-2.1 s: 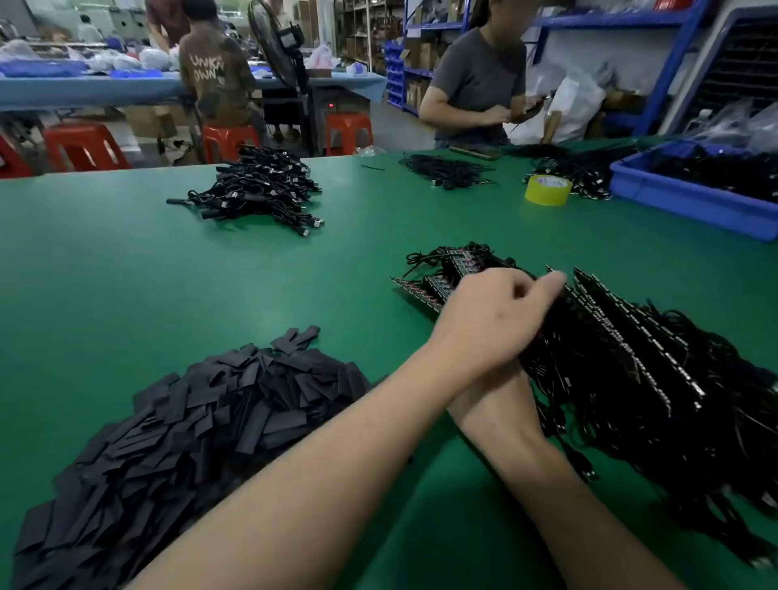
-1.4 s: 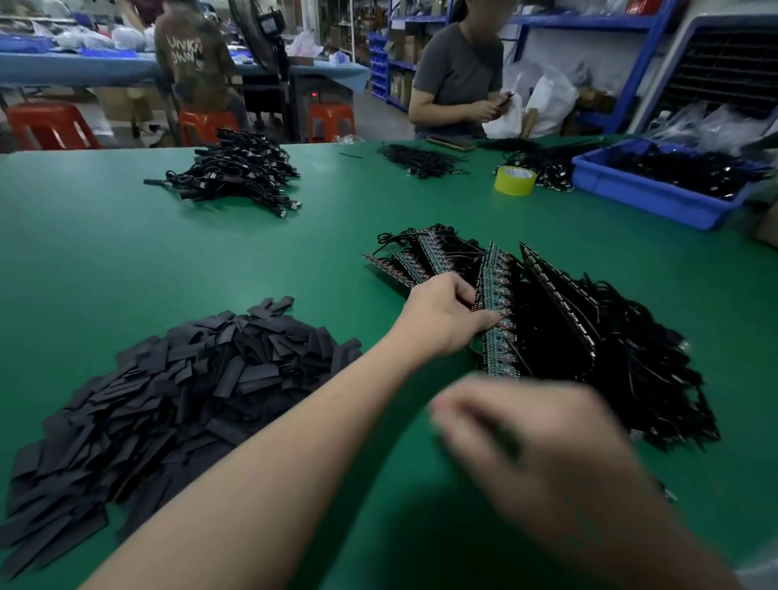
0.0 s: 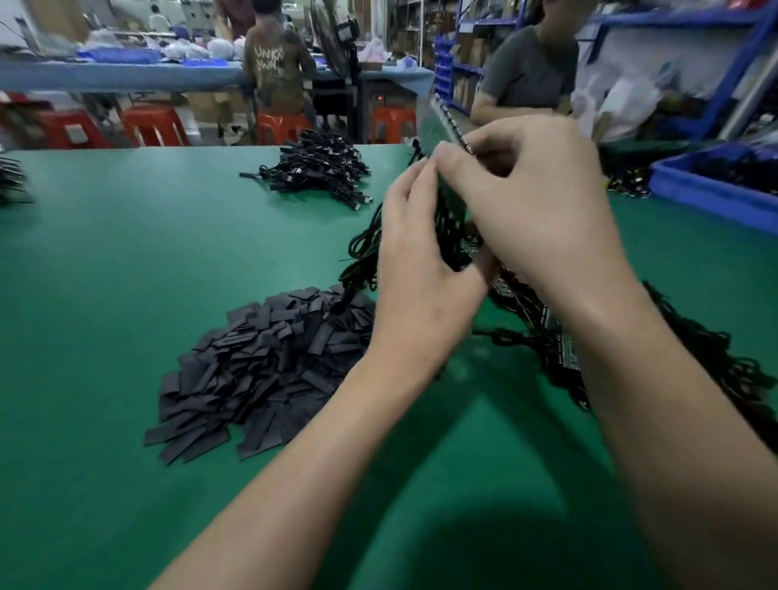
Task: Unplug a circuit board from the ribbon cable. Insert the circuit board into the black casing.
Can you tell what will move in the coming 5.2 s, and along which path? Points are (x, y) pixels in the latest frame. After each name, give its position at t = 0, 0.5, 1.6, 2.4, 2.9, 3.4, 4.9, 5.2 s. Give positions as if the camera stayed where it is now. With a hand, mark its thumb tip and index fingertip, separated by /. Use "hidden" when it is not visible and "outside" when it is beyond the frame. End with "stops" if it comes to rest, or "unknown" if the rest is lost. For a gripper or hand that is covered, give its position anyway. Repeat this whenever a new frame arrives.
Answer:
circuit board strip with black cables: (447, 140) (322, 223) (330, 364) (323, 371) (327, 372) (329, 374) (461, 401) (461, 401)
small circuit board with USB cable: hidden (199, 198) (299, 368) (301, 373) (305, 375) (308, 379) (371, 246) (317, 295)
left hand: (478, 242)/(442, 168) (264, 211)/(302, 225) (305, 381)/(312, 370) (301, 377)/(306, 370) (302, 381)/(310, 380) (302, 381)/(315, 372) (290, 390)/(262, 375) (275, 383)/(260, 381)
right hand: (443, 137)/(445, 172) (352, 193)/(367, 197) (321, 359)/(322, 360) (310, 371)/(321, 373) (315, 374)/(321, 373) (317, 379)/(319, 380) (377, 233)/(355, 251) (333, 294)/(341, 319)

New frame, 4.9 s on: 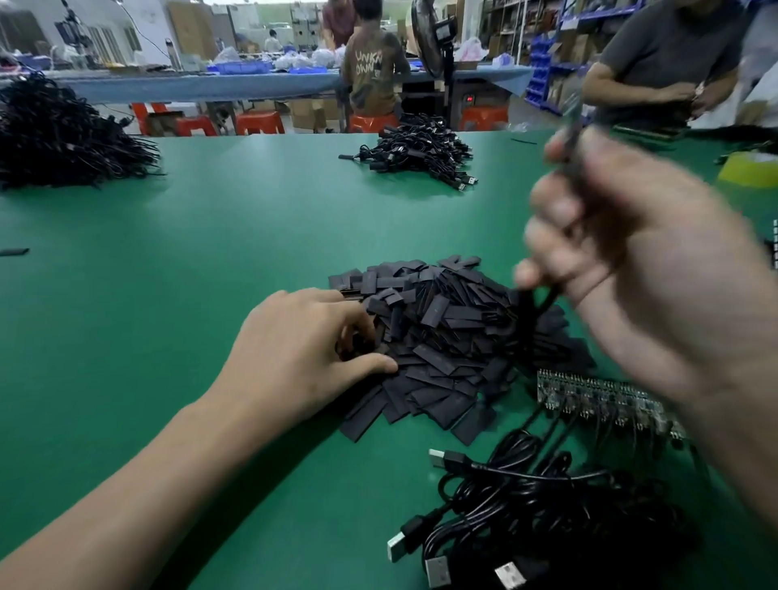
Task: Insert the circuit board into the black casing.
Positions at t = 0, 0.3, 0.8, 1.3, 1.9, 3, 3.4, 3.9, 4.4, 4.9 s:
small circuit board with USB cable: (574, 152) (473, 229) (455, 285) (449, 300) (441, 327) (434, 362) (431, 341) (430, 340) (417, 332) (417, 336)
flat black sleeve casing: hidden hidden (404, 338) (420, 341) (402, 328) (420, 362) (408, 340) stops
left hand: (407, 359)/(372, 340) (389, 349)/(370, 347) (421, 323)/(420, 325) (441, 360)/(430, 334) (411, 343)/(408, 324) (426, 372)/(433, 344) (416, 353)/(425, 334) (419, 349)/(431, 329) (419, 342)/(429, 319) (419, 344)/(427, 319)
right hand: (583, 134)/(550, 156) (500, 225)/(498, 265) (458, 297)/(465, 327) (449, 314)/(440, 338) (455, 326)/(475, 362) (441, 359)/(452, 388) (452, 343)/(454, 344) (455, 343)/(452, 345) (447, 343)/(448, 337) (438, 346)/(438, 344)

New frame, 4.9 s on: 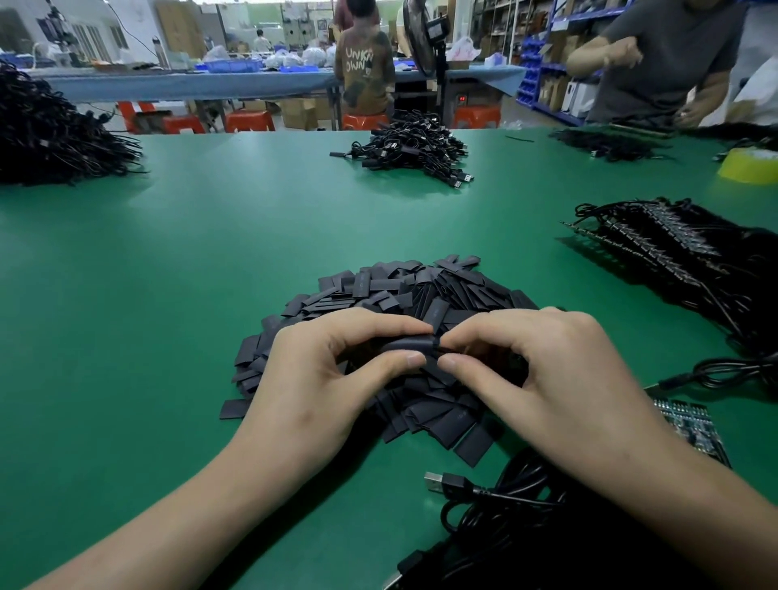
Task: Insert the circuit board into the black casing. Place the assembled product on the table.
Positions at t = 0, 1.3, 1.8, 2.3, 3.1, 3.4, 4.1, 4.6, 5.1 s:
circuit board strip with black cables: (687, 426) (687, 426) (687, 426) (687, 426) (687, 426) (687, 426) (687, 426) (617, 395) (512, 337)
small circuit board with USB cable: (416, 346) (420, 319) (406, 307) (423, 317) (433, 207) (372, 208) (364, 233) stops
flat black sleeve casing: (407, 346) (417, 315) (402, 303) (420, 314) (429, 207) (368, 209) (361, 232) stops
small circuit board with USB cable: hidden hidden hidden hidden (543, 396) (543, 396) (543, 396) (547, 381) (458, 340)
left hand: (417, 355)/(427, 327) (430, 347)/(404, 290) (409, 340)/(390, 282) (418, 350)/(413, 286) (396, 326)/(356, 249) (408, 342)/(397, 284) (417, 348)/(418, 313) (464, 387)/(463, 392) (436, 353)/(448, 339)
right hand: (439, 358)/(439, 354) (443, 339)/(438, 353) (432, 359)/(423, 343) (439, 343)/(437, 356) (491, 197)/(486, 211) (423, 190)/(421, 198) (523, 350)/(536, 340) (550, 396)/(584, 363) (475, 338)/(492, 320)

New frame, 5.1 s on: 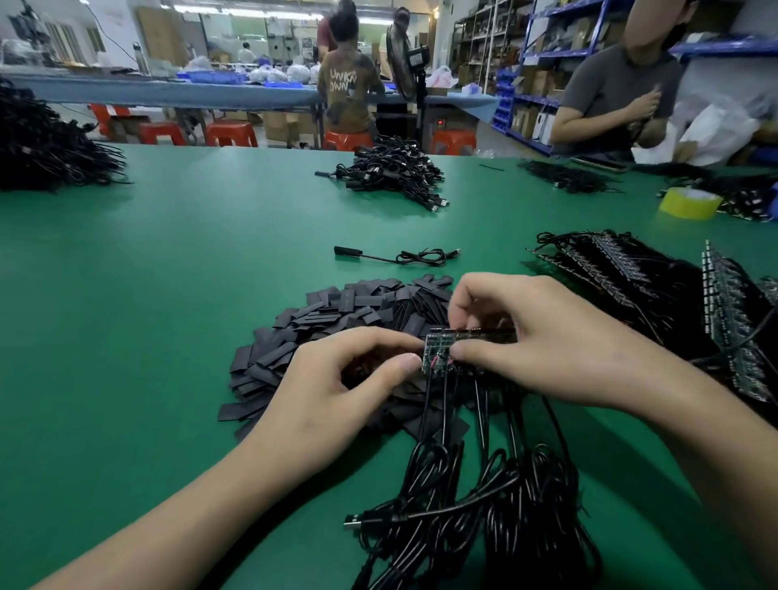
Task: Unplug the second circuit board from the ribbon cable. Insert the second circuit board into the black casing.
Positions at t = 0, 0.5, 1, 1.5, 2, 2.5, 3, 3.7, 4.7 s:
circuit board strip with black cables: (468, 347) (436, 359) (436, 365) (534, 366) (588, 380) stops
small circuit board with USB cable: (432, 350) (406, 359) (406, 367) (337, 291) (364, 300) (468, 201) (407, 326) (408, 334) (429, 322)
left hand: (414, 361)/(423, 349) (411, 366)/(414, 369) (407, 369)/(416, 369) (338, 296)/(343, 296) (363, 308)/(360, 306) (349, 336)/(348, 318) (347, 338)/(344, 324) (339, 328)/(335, 320) (397, 360)/(412, 337)
right hand: (446, 349)/(460, 334) (410, 363)/(420, 368) (413, 368)/(417, 373) (505, 368)/(503, 375) (355, 326)/(349, 338) (490, 210)/(495, 248) (429, 325)/(429, 348) (428, 335)/(432, 362) (420, 348)/(428, 358)

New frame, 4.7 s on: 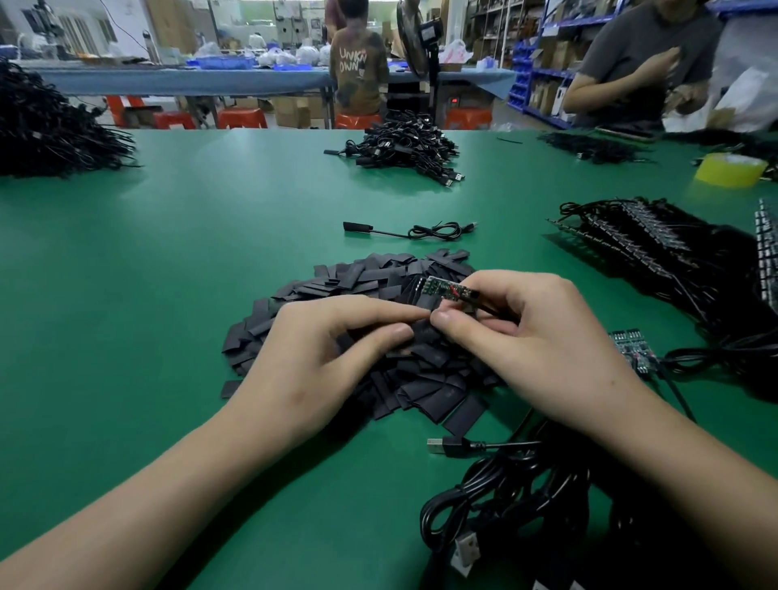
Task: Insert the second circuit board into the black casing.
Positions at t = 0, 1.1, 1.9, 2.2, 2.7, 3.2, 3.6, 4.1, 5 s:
small circuit board with USB cable: (442, 288) (431, 309) (433, 329) (436, 327) (439, 321) (430, 327) (424, 318) (424, 314) (409, 298)
flat black sleeve casing: (413, 325) (392, 307) (402, 332) (405, 331) (408, 324) (414, 328) (401, 319) (400, 317) (401, 297)
left hand: (409, 331)/(424, 306) (391, 318)/(391, 294) (405, 348)/(404, 316) (402, 344)/(404, 313) (407, 332)/(408, 307) (409, 337)/(411, 310) (404, 325)/(406, 303) (405, 322)/(407, 301) (399, 309)/(387, 268)
right hand: (434, 318)/(442, 329) (448, 292)/(462, 353) (439, 305)/(461, 365) (447, 304)/(464, 362) (449, 297)/(477, 359) (435, 312)/(433, 338) (442, 320)/(441, 322) (435, 323)/(441, 307) (437, 317)/(444, 313)

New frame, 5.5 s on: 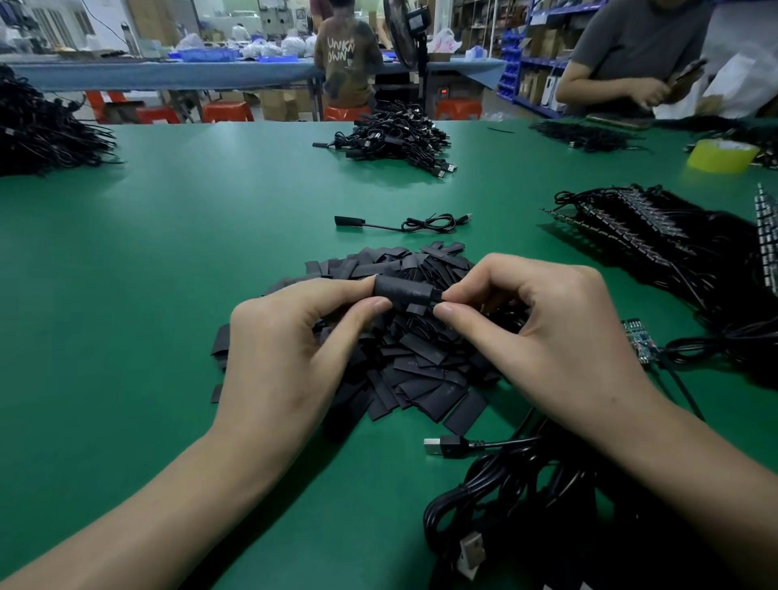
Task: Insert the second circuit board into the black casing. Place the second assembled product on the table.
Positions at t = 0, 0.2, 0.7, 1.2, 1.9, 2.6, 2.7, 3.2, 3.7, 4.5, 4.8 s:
circuit board strip with black cables: (637, 341) (637, 341) (637, 341) (637, 341) (637, 341) (637, 341) (637, 341) (569, 354) (559, 276) (471, 339) (471, 345)
small circuit board with USB cable: (408, 292) (409, 294) (410, 300) (412, 299) (399, 285) (349, 217) stops
flat black sleeve casing: (402, 291) (404, 293) (405, 299) (408, 298) (392, 283) (346, 217) stops
left hand: (380, 302)/(380, 281) (379, 300)/(376, 282) (390, 303)/(386, 270) (392, 307)/(391, 277) (359, 285)/(366, 284) (417, 340)/(420, 335) (415, 339)/(422, 338) (424, 340)/(432, 341) (489, 420)/(494, 414) (443, 349)/(441, 361) (444, 352)/(438, 367)
right hand: (435, 311)/(447, 311) (434, 315)/(446, 317) (436, 308)/(438, 311) (439, 307)/(442, 297) (447, 320)/(440, 305) (375, 193)/(373, 156) (388, 192)/(385, 168) (537, 356)/(554, 336) (498, 283)/(520, 265) (447, 338)/(452, 336) (448, 344)/(451, 343)

